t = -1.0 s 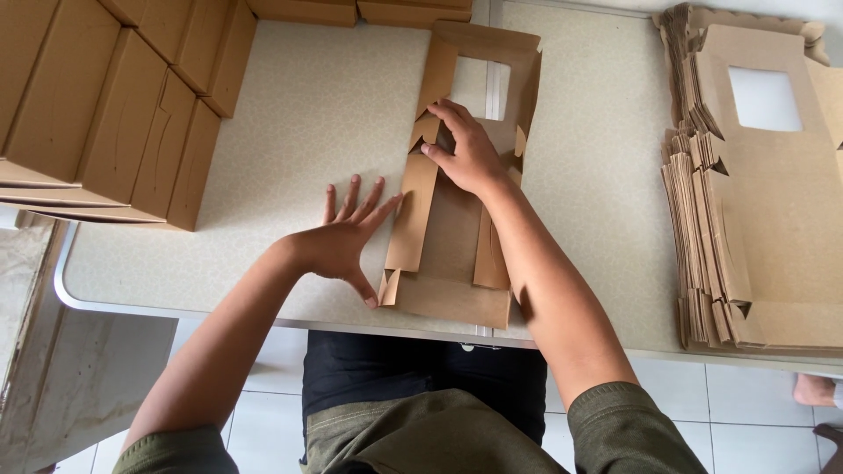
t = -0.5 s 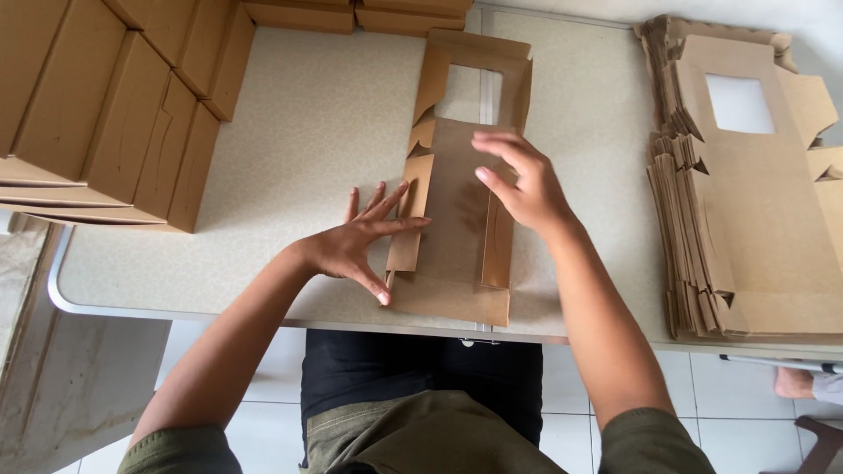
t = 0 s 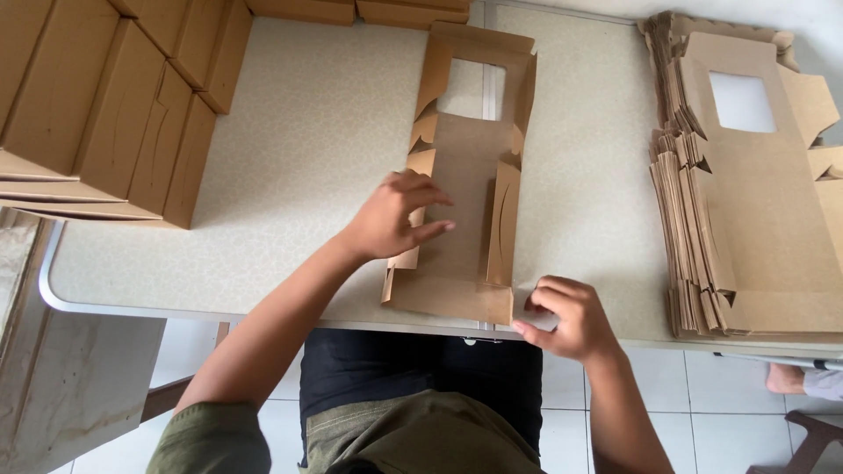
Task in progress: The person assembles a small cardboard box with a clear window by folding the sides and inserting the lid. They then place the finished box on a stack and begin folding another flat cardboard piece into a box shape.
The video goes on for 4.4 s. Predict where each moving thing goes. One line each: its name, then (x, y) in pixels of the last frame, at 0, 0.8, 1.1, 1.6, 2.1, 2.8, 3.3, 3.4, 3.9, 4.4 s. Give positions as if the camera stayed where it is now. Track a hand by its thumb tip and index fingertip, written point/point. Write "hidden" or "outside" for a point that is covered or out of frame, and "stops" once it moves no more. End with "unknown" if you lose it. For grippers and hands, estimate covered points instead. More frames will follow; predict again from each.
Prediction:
brown cardboard box with clear window: (465, 174) (472, 162) (474, 160) (476, 159) (471, 155) (459, 153) (462, 154) (463, 154) (471, 157) (473, 155)
left hand: (453, 229)/(454, 208) (514, 231)/(507, 238) (517, 232)/(512, 240) (523, 232)/(514, 245) (427, 213)/(423, 217) (425, 242)/(409, 224) (417, 225)/(408, 230) (414, 222)/(408, 229) (423, 224)/(416, 230) (432, 229)/(423, 222)
right hand: (514, 321)/(530, 315) (530, 284)/(536, 302) (532, 270)/(536, 291) (528, 251)/(525, 227) (524, 251)/(519, 240) (397, 287)/(415, 276) (409, 270)/(416, 271) (413, 272)/(420, 275) (432, 280)/(434, 291) (425, 266)/(432, 279)

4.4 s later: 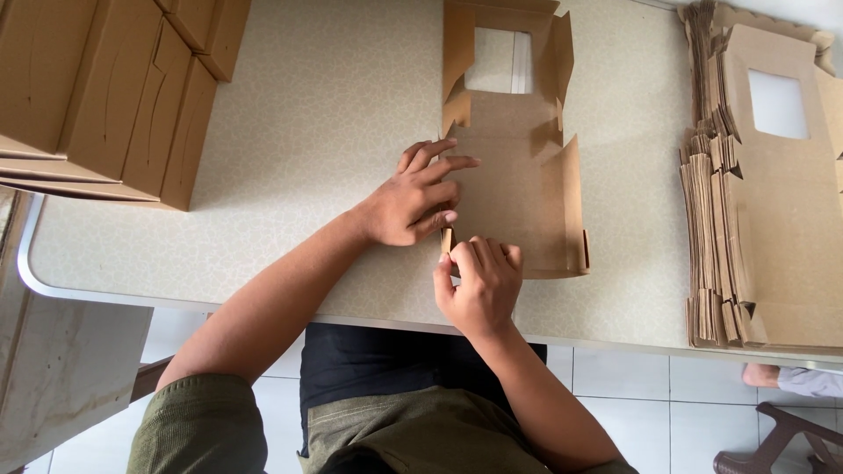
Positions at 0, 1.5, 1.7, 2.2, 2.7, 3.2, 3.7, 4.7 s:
brown cardboard box with clear window: (510, 140) (480, 147) (477, 148) (494, 146) (537, 102) (534, 90) (521, 89) (524, 91)
left hand: (460, 218)/(447, 209) (416, 201)/(410, 193) (433, 234)/(450, 200) (434, 244)/(440, 191) (443, 192)/(449, 175) (440, 179)/(432, 174) stops
right hand: (449, 257)/(456, 271) (546, 153)/(540, 115) (534, 153)/(532, 114) (547, 148)/(550, 141) (572, 159)/(576, 140) (546, 150)/(534, 132) (530, 152)/(516, 142) (521, 151)/(521, 149)

